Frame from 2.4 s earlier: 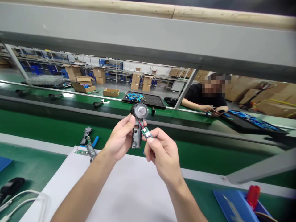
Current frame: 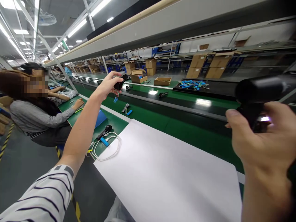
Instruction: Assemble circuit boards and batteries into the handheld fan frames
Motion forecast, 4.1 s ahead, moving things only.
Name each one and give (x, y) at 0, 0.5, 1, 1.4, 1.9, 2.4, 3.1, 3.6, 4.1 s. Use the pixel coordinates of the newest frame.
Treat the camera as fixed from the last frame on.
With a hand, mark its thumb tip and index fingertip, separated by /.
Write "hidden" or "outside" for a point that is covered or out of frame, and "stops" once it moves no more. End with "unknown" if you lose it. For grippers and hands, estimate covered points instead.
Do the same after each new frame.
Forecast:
black fan frame with circuit board and blue battery: hidden hidden (239, 193) (175, 135) (227, 150) (156, 155) (177, 137) (179, 125) (152, 129)
black fan frame with circuit board and blue battery: (120, 83) (151, 132) (145, 161) (138, 156) (138, 156) (138, 156) (138, 156) (138, 156) (133, 155)
left hand: (121, 78)/(120, 78) (147, 142)/(151, 129) (131, 167)/(143, 154) (165, 149)/(170, 139) (124, 149)/(144, 146) (167, 163)/(173, 158) (183, 135)/(181, 140) (178, 120)/(175, 116) (123, 154)/(139, 153)

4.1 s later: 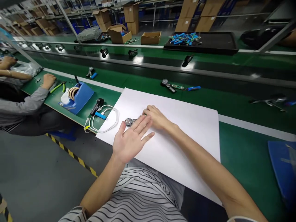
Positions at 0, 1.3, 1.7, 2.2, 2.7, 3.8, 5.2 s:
black fan frame with circuit board and blue battery: (133, 122) (150, 132) (152, 135) (153, 136) (153, 137) (156, 134) (218, 68)
left hand: (127, 120)/(143, 116) (144, 127)/(156, 136) (150, 133)/(158, 140) (152, 134)/(159, 141) (153, 135)/(159, 143) (156, 129)/(165, 133) (239, 65)/(218, 67)
right hand: (143, 118)/(143, 118) (162, 140)/(162, 142) (162, 144)/(164, 147) (166, 145)/(168, 151) (166, 146)/(167, 151) (175, 140)/(176, 146) (214, 82)/(221, 71)

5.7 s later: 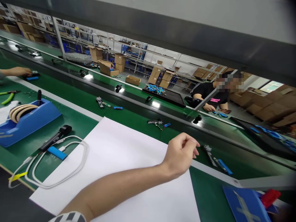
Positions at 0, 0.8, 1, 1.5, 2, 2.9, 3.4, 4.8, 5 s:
black fan frame with circuit board and blue battery: hidden (206, 121) (193, 122) (201, 132) (167, 124) stops
black fan frame with circuit board and blue battery: (156, 123) (156, 123) (156, 123) (156, 123) (148, 115) (217, 102) (255, 111) (284, 128) (283, 127)
left hand: (194, 142)/(198, 147) (171, 121)/(166, 120) (165, 122)/(160, 121) (164, 124)/(162, 125) (147, 118)/(146, 114) (182, 103)/(176, 103) (195, 113)/(187, 117) (206, 122)/(210, 114) (208, 122)/(209, 112)

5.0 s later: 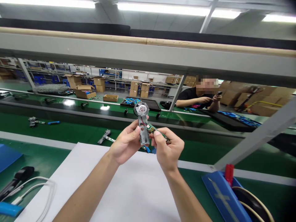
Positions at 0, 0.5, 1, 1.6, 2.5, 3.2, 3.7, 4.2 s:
black fan frame with circuit board and blue battery: (143, 123) (142, 122) (141, 121) (140, 126) hidden (140, 125) (129, 133) (126, 136)
left hand: (142, 126)/(148, 117) (142, 126)/(147, 118) (142, 126)/(144, 117) (149, 132)/(141, 123) (141, 128)/(139, 130) (142, 130)/(142, 131) (132, 133)/(132, 135) (126, 136)/(126, 136)
right hand: (155, 131)/(150, 137) (153, 131)/(149, 137) (152, 130)/(148, 131) (145, 133)/(144, 124) unknown

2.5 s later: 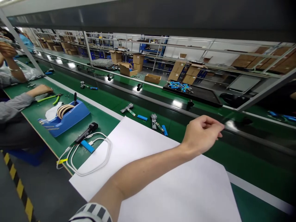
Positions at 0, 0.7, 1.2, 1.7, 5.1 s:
black fan frame with circuit board and blue battery: hidden (221, 120) (186, 124) (175, 125) (148, 110)
left hand: (226, 127)/(223, 128) (217, 128)/(213, 129) (185, 124)/(183, 127) (173, 125)/(171, 125) (159, 156)/(157, 148)

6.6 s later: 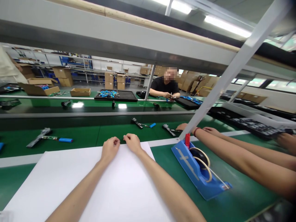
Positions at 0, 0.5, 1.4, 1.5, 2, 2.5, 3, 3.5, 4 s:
black fan frame with circuit board and blue battery: (137, 123) (135, 123) (104, 121) (104, 121) (111, 130) (111, 127) (110, 121) stops
left hand: (118, 142)/(120, 143) (118, 141)/(120, 142) (108, 121)/(112, 123) (108, 120)/(113, 122) (116, 127)/(117, 126) (113, 125)/(116, 125) (109, 119)/(120, 117) (111, 118)/(120, 115) (110, 118)/(118, 114)
right hand: (126, 135)/(125, 139) (136, 125)/(139, 127) (121, 124)/(119, 128) (121, 124)/(120, 129) (121, 131)/(120, 135) (121, 130)/(119, 135) (124, 125)/(122, 130) (125, 125)/(123, 132) (123, 126)/(120, 129)

